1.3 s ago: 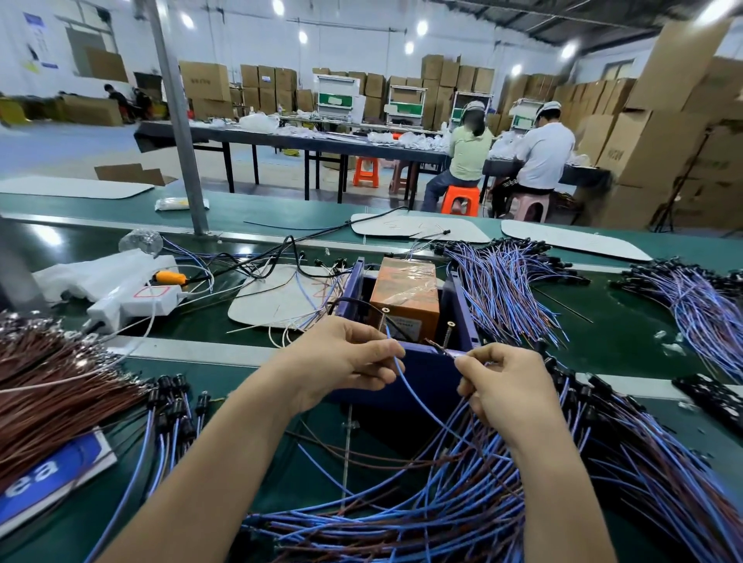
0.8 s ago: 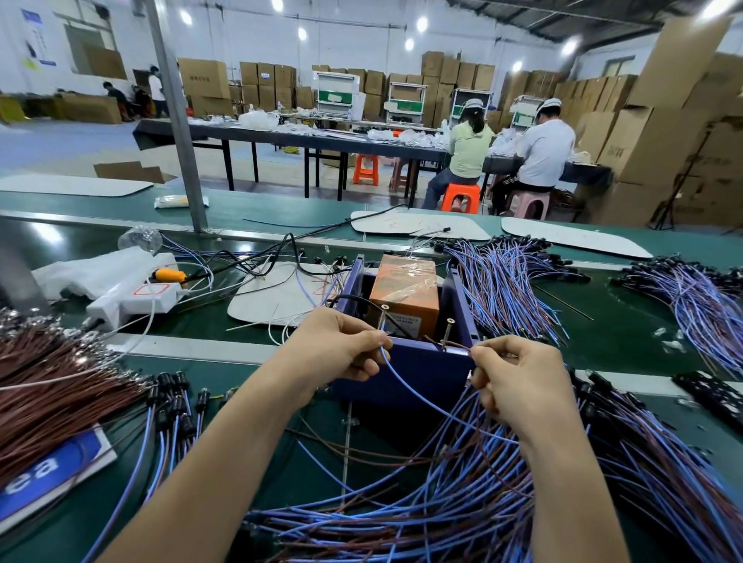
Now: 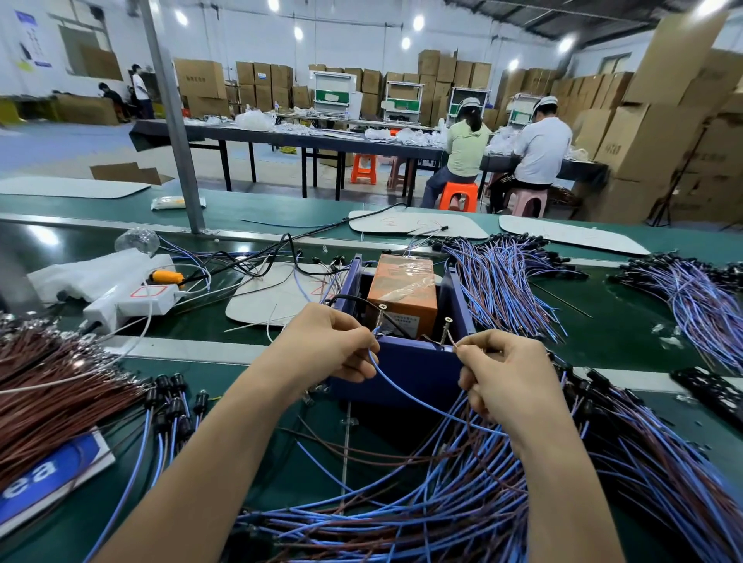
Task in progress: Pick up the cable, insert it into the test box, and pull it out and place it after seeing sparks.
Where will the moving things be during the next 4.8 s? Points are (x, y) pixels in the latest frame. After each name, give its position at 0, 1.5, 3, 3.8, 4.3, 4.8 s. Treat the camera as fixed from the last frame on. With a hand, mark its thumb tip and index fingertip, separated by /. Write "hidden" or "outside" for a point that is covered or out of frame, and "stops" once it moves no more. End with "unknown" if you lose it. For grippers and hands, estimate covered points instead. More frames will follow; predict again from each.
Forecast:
blue and brown cable with black socket: hidden (249, 435) (471, 410) (452, 392) (447, 394) (473, 410)
left hand: (369, 342)/(377, 356) (276, 396)/(267, 393) (355, 379)/(362, 393) (382, 315)/(366, 283) (394, 315)/(389, 316) (377, 336)/(384, 357)
right hand: (459, 348)/(451, 353) (357, 415)/(368, 455) (500, 368)/(509, 301) (405, 341)/(400, 343) (426, 335)/(421, 338) (474, 335)/(472, 356)

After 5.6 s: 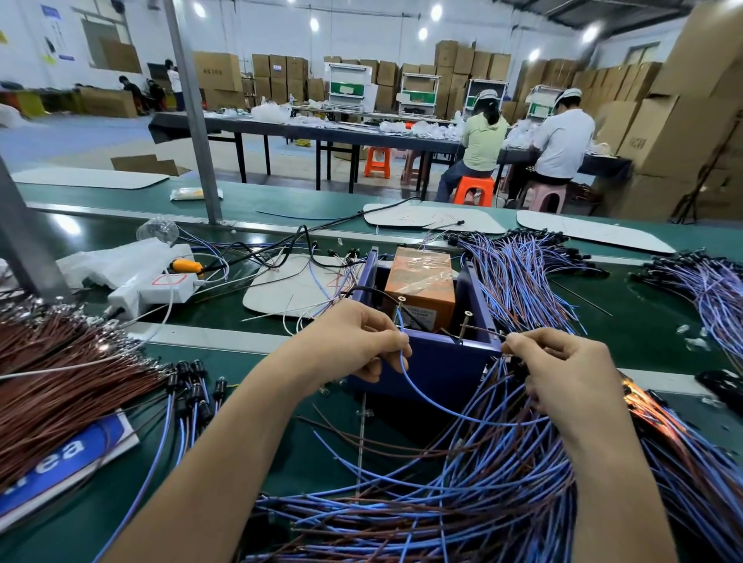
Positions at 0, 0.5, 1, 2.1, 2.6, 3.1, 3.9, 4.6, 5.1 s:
blue and brown cable with black socket: hidden hidden (244, 463) (276, 464) (473, 320) hidden hidden (485, 424) (469, 418)
left hand: (408, 336)/(411, 357) (277, 342)/(277, 352) (280, 396)/(273, 389) (350, 340)/(347, 327) (383, 274)/(373, 355) unknown
right hand: (509, 331)/(499, 350) (419, 399)/(415, 447) (419, 394)/(408, 434) (412, 344)/(383, 337) (526, 285)/(525, 268) unknown

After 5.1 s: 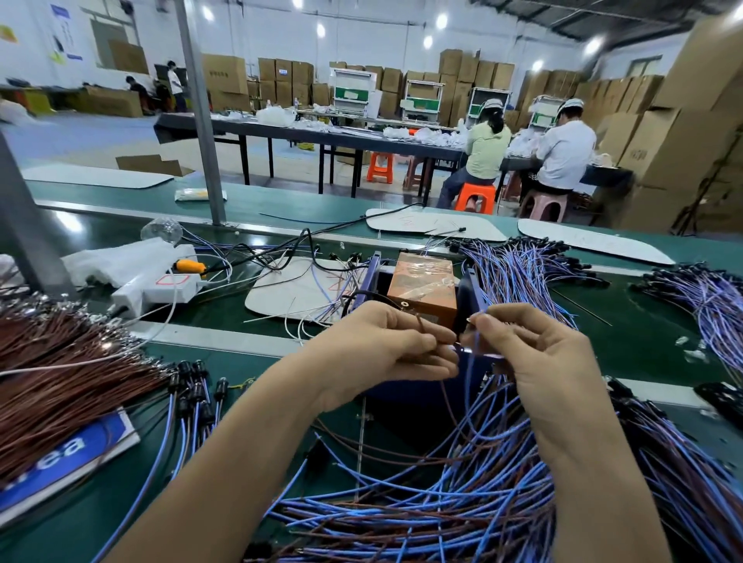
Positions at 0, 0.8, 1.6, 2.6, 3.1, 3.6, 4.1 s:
blue and brown cable with black socket: hidden hidden hidden hidden hidden (221, 453) (264, 422)
left hand: (430, 340)/(456, 342) (404, 344)/(416, 364) (402, 334)/(414, 358) (388, 332)/(401, 358) (348, 324)/(388, 332) (246, 383)/(261, 380) (355, 323)/(361, 297)
right hand: (471, 317)/(467, 327) (484, 346)/(479, 359) (483, 341)/(477, 353) (489, 341)/(483, 352) (407, 426)/(413, 447) (395, 416)/(389, 429) (361, 359)/(354, 352)

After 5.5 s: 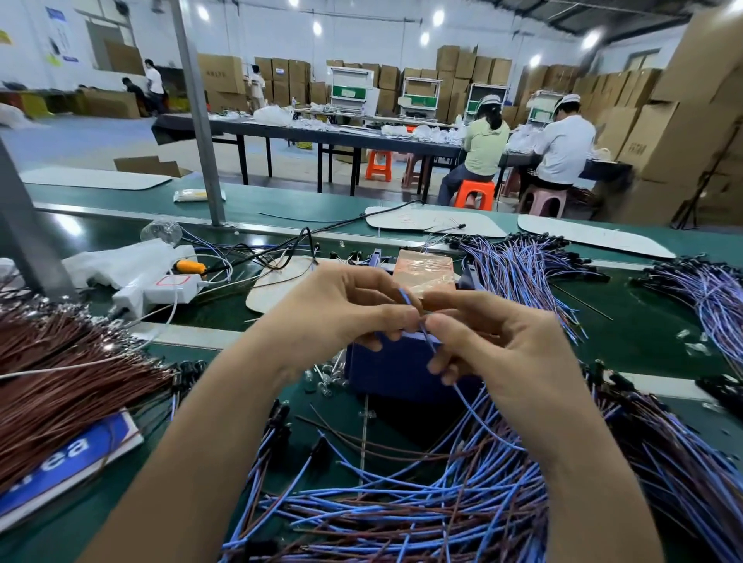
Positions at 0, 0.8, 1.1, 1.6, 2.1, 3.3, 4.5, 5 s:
blue and brown cable with black socket: (488, 430) (481, 437) (479, 432) (478, 429) (479, 427) (467, 441) hidden hidden
blue and brown cable with black socket: hidden hidden hidden hidden hidden hidden (277, 444) (515, 390)
left hand: (418, 319)/(418, 315) (418, 318)/(419, 336) (406, 320)/(409, 339) (391, 319)/(394, 338) (389, 316)/(390, 336) (391, 317)/(401, 344) (363, 348)/(368, 341) (386, 368)/(398, 382)
right hand: (428, 322)/(422, 299) (484, 342)/(475, 333) (490, 347)/(479, 341) (490, 351)/(477, 344) (492, 354)/(478, 349) (431, 375)/(418, 399) (322, 379)/(324, 392) (596, 334)/(592, 307)

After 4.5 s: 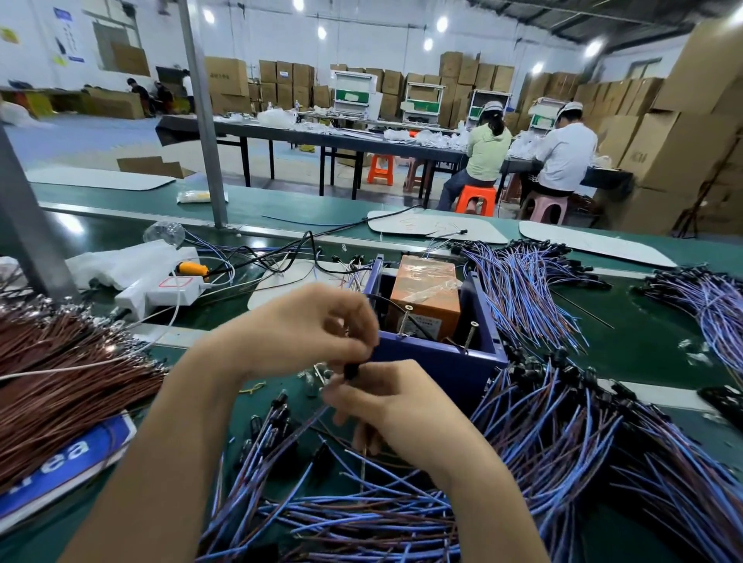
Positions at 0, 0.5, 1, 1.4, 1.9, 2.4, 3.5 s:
blue and brown cable with black socket: (279, 450) (517, 399) (502, 426) (490, 453) (475, 478) (474, 487) (472, 501)
left hand: (366, 355)/(371, 348) (389, 375)/(400, 389) (394, 347)/(394, 347) (426, 329)/(420, 322) (401, 337)/(403, 352) (395, 338)/(396, 354) (433, 334)/(435, 349)
right hand: (324, 385)/(326, 398) (599, 344)/(595, 317) (476, 332)/(487, 287) (417, 340)/(414, 351) (483, 344)/(478, 352) (513, 343)/(507, 354) (480, 338)/(475, 352)

